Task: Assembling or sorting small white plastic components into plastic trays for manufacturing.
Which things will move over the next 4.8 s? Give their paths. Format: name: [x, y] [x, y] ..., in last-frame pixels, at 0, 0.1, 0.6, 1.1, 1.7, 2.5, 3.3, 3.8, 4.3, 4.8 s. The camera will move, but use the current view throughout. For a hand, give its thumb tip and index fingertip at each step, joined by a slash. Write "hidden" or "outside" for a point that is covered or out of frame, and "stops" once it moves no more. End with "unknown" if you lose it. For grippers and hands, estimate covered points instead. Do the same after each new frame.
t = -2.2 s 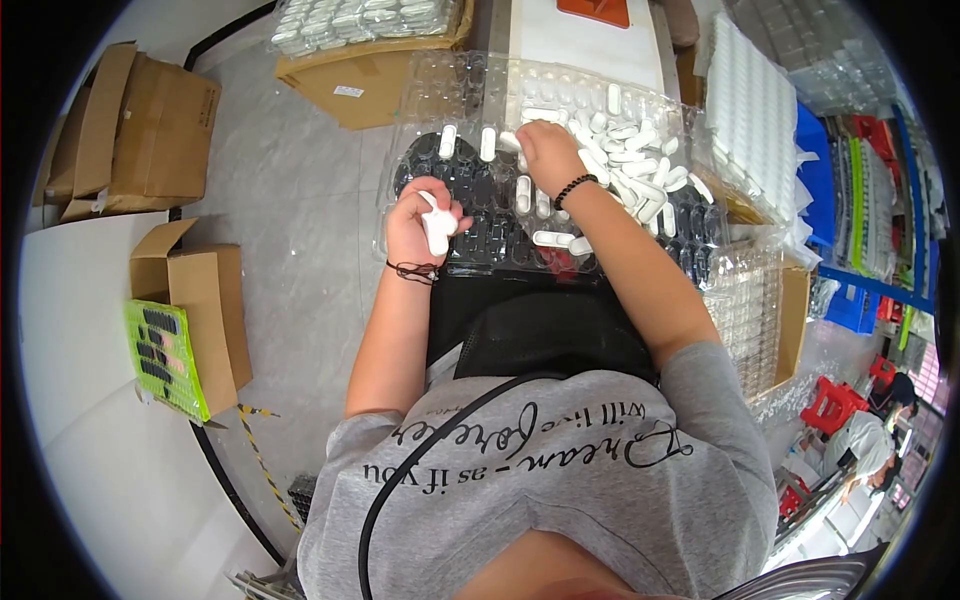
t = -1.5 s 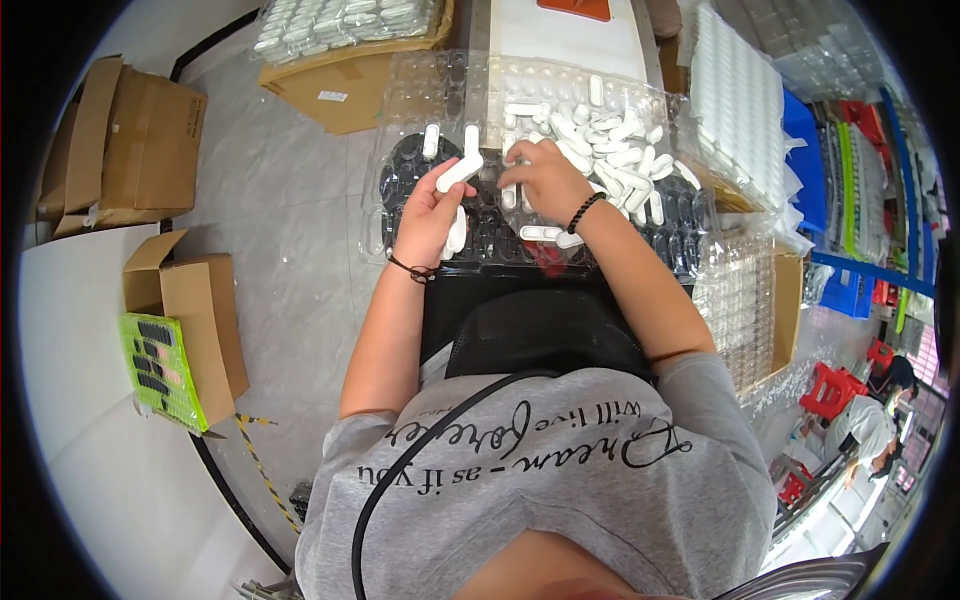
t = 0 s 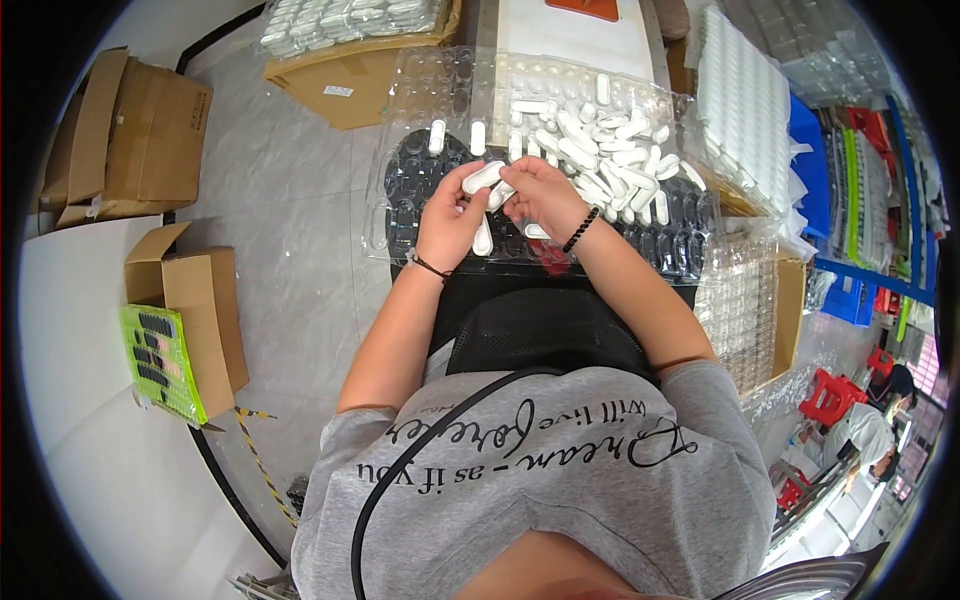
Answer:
white oblong plastic shell: [482, 177] [482, 177] [481, 184] [490, 184] [491, 193] [496, 94] [550, 20] stops
small bunch of white plastic shells: [482, 235] [483, 236] [476, 235] [469, 235] [477, 242] [472, 126] [579, 41] stops
white oblong plastic shell: [499, 193] [499, 191] [511, 172] [497, 177] [496, 190] hidden hidden hidden hidden hidden
white oblong plastic shell: hidden [515, 201] [526, 197] [524, 210] [524, 219] [601, 201] [606, 208] [598, 212] [581, 207] [582, 206]
white oblong plastic shell: hidden hidden hidden hidden hidden [531, 104] [531, 104] [533, 119] [536, 142] [569, 209]
left hand: [487, 194]/[482, 168] [488, 193]/[482, 167] [483, 192]/[484, 172] [481, 194]/[490, 172] [487, 202]/[501, 187] [489, 95]/[497, 92] [535, 26]/[527, 24] [534, 132]/[530, 118] [526, 157]/[531, 139] [583, 222]/[587, 195]
right hand: [507, 173]/[508, 180] [504, 173]/[509, 181] [521, 174]/[520, 173] [507, 190]/[506, 181] [503, 201]/[507, 190] [606, 188]/[604, 178] [606, 216]/[602, 202] [602, 225]/[603, 206] [600, 211]/[596, 203] [602, 213]/[604, 201]

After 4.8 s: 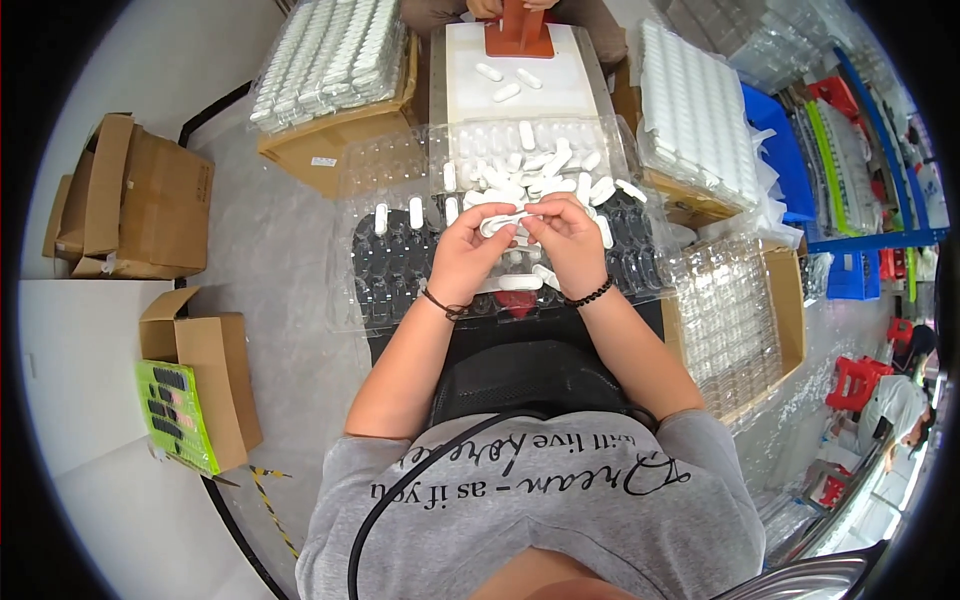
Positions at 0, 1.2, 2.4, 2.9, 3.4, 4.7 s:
white oblong plastic shell: [507, 220] [480, 186] hidden hidden hidden hidden
white oblong plastic shell: hidden hidden [477, 203] [476, 214] [494, 212] [497, 228]
white oblong plastic shell: [526, 135] [526, 135] [506, 142] [491, 198] [501, 215] [505, 232]
left hand: [512, 235]/[512, 212] [481, 227]/[466, 209] [485, 222]/[487, 205] [489, 224]/[482, 199] [489, 221]/[480, 200] [498, 231]/[502, 225]
right hand: [527, 224]/[528, 213] [500, 178]/[500, 169] [511, 157]/[505, 138] [502, 223]/[496, 207] [509, 223]/[505, 221] [509, 239]/[509, 232]

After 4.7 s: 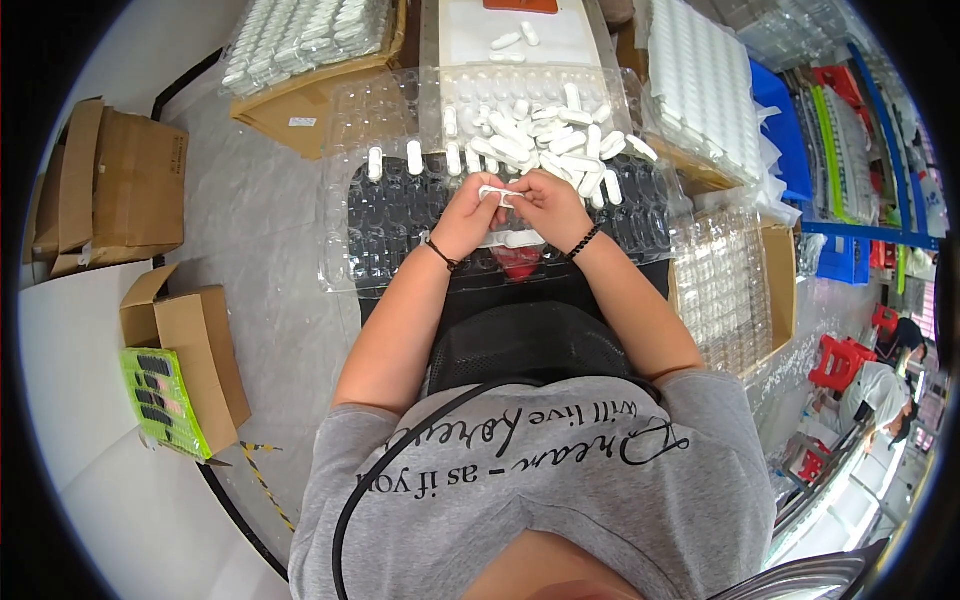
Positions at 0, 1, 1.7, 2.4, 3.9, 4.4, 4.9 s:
white oblong plastic shell: [499, 195] [528, 49] stops
white oblong plastic shell: [523, 238] [521, 237] [519, 230] [514, 192] [523, 201] [511, 195] [501, 181]
white oblong plastic shell: hidden [540, 203] [530, 206] [530, 200] [526, 206] [516, 200] [506, 184]
left hand: [499, 197]/[503, 190] [515, 236]/[525, 221] [513, 211]/[515, 198] [509, 205]/[511, 181] [510, 210]/[520, 197] [500, 201]/[508, 187] [491, 186]/[502, 174]
right hand: [510, 205]/[510, 198] [538, 69]/[544, 65] [546, 227]/[529, 204] [538, 212]/[534, 203] [529, 213]/[528, 196] [523, 203]/[518, 193] [510, 185]/[509, 172]

